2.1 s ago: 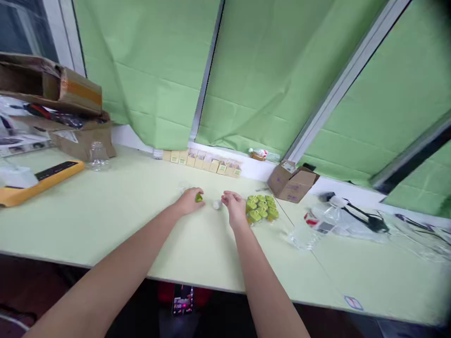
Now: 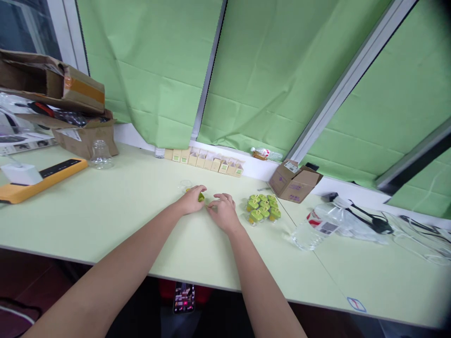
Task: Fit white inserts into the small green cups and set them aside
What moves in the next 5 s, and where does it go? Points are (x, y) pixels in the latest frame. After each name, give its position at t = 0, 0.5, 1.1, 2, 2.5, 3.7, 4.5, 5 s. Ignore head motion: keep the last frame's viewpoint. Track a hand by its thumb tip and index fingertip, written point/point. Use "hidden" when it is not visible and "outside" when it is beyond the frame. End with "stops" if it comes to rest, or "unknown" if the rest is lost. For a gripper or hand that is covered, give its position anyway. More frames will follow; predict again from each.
small green cup: (201, 197) (202, 197) (210, 200) hidden hidden hidden (212, 200) (214, 198)
left hand: (203, 203)/(207, 191) (205, 203)/(208, 191) (209, 204)/(218, 200) (209, 205)/(221, 202) (208, 206)/(218, 205) (208, 205)/(218, 203) (210, 204)/(219, 201) (212, 203)/(223, 197)
right hand: (209, 209)/(208, 209) (220, 195)/(217, 194) (216, 201)/(212, 199) (215, 202)/(212, 202) (215, 204)/(210, 205) (215, 202)/(209, 203) (215, 200)/(210, 199) (216, 197)/(220, 196)

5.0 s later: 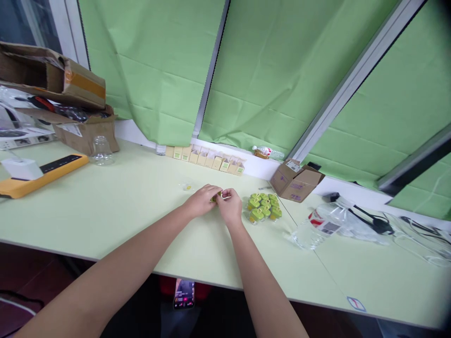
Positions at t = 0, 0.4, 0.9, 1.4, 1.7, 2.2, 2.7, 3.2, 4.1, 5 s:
small green cup: (216, 196) (217, 196) (219, 191) (217, 194) (217, 191) (216, 189) (211, 187) (211, 188) stops
left hand: (213, 201)/(224, 195) (217, 201)/(226, 191) (216, 193)/(216, 192) (213, 194)/(213, 192) (217, 190)/(220, 191) (215, 187)/(215, 189) (211, 184)/(210, 187) stops
right hand: (217, 195)/(221, 194) (216, 191)/(217, 195) (218, 190)/(219, 191) (216, 192)/(217, 192) (218, 190)/(218, 190) (220, 187)/(221, 187) (220, 199)/(221, 190) (223, 188)/(224, 187) (221, 189)/(222, 188) (213, 194)/(217, 188)

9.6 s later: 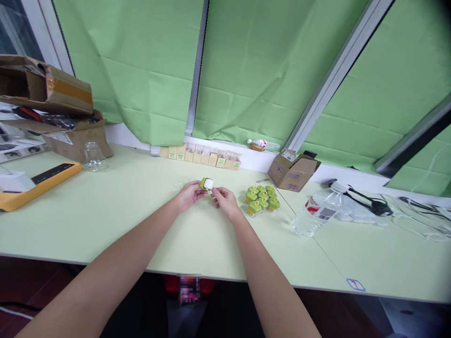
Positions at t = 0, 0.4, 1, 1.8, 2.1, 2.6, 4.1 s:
small green cup: (205, 184) (207, 189) (209, 188) (204, 184) (204, 184) (202, 180) (214, 195)
white insert: (209, 184) (211, 191) (212, 192) (209, 186) (209, 186) (206, 181) (217, 198)
left hand: (205, 186)/(207, 184) (209, 187)/(208, 189) (209, 184)/(211, 187) (206, 183)/(208, 181) (205, 182)/(206, 183) (203, 180)/(205, 179) (194, 179)/(188, 168)

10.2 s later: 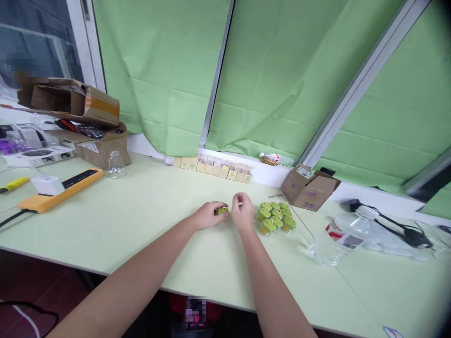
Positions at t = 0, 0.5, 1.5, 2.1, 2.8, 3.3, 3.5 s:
right hand: (237, 192)/(236, 193) (224, 204)/(223, 207) stops

